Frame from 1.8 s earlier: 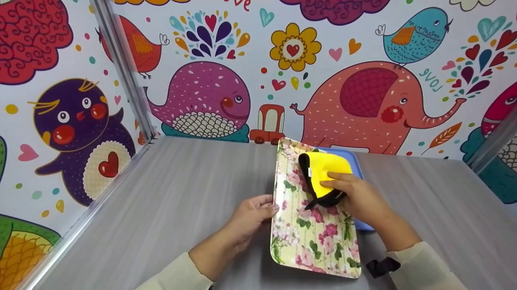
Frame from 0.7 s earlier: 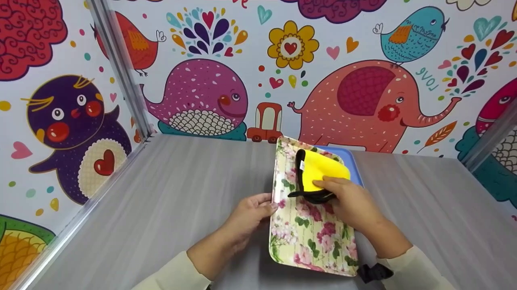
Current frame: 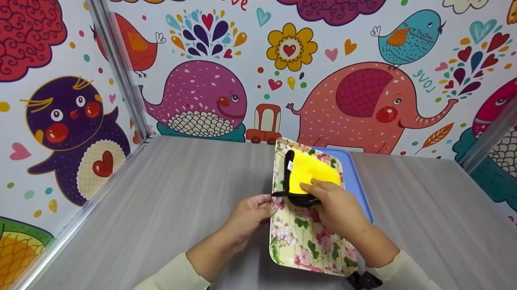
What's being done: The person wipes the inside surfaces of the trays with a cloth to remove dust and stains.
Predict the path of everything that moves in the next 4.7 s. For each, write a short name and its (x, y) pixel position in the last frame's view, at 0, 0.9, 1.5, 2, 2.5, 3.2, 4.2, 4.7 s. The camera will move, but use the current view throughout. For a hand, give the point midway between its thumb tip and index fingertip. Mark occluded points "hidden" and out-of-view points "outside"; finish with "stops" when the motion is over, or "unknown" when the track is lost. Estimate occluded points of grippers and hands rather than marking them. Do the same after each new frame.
floral patterned tray: (311, 208) (312, 208) (312, 206) (312, 204) (309, 199) stops
yellow cloth with black trim: (310, 176) (299, 183) (298, 189) (308, 185) (317, 180) (317, 181) (308, 181) (301, 185)
right hand: (306, 197) (295, 207) (308, 207) (317, 203) (323, 196) (318, 200) (305, 205) (299, 209)

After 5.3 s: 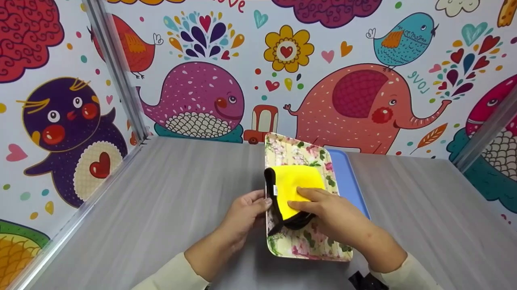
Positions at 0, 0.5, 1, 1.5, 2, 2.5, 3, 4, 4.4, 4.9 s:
floral patterned tray: (304, 198) (303, 196) (300, 193) (298, 190) (296, 189) stops
yellow cloth with black trim: (295, 193) (299, 193) (305, 189) (308, 185) (308, 186) (305, 189) (299, 191) (289, 197) (290, 201) (294, 199)
left hand: (272, 201) (271, 199) (268, 197) (267, 195) stops
right hand: (300, 215) (308, 212) (313, 206) (315, 203) (311, 207) (307, 211) (299, 215) (289, 225) (296, 224) (306, 216)

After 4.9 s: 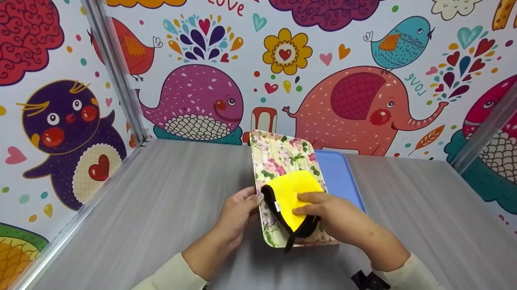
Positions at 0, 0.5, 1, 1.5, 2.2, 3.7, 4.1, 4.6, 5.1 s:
floral patterned tray: (292, 188) (291, 187) (287, 184) (283, 182) (282, 181) (277, 178) (272, 176) (272, 177) (275, 178)
yellow cloth with black trim: (293, 201) (300, 195) (302, 193) (299, 197) (287, 205) (300, 202) (307, 195) (306, 198) (299, 202)
left hand: (263, 195) (263, 195) (260, 193) (257, 191) (258, 191) (253, 189) stops
right hand: (305, 218) (311, 211) (311, 210) (305, 219) (290, 227) (308, 222) (314, 218) (311, 219) (301, 224)

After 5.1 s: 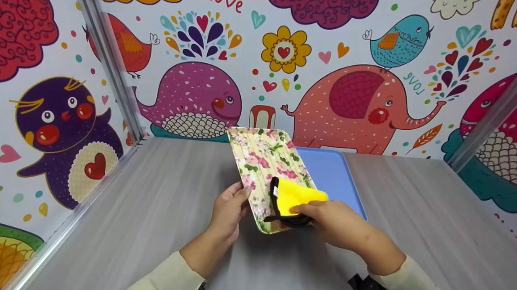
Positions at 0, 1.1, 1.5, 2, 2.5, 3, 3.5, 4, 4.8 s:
floral patterned tray: (274, 177) (277, 179) (277, 179) (273, 178) (265, 177) (245, 176) (244, 179) (242, 179) (241, 183)
yellow cloth with black trim: (297, 201) (279, 211) (282, 214) (292, 211) (307, 211) (332, 223) (345, 225) (368, 212) (392, 184)
left hand: (250, 188) (250, 189) (251, 189) (248, 188) (238, 186) (211, 181) (210, 178) (208, 181) (206, 193)
right hand: (299, 223) (279, 237) (285, 239) (298, 233) (318, 229) (346, 223) (362, 225) (384, 212) (404, 187)

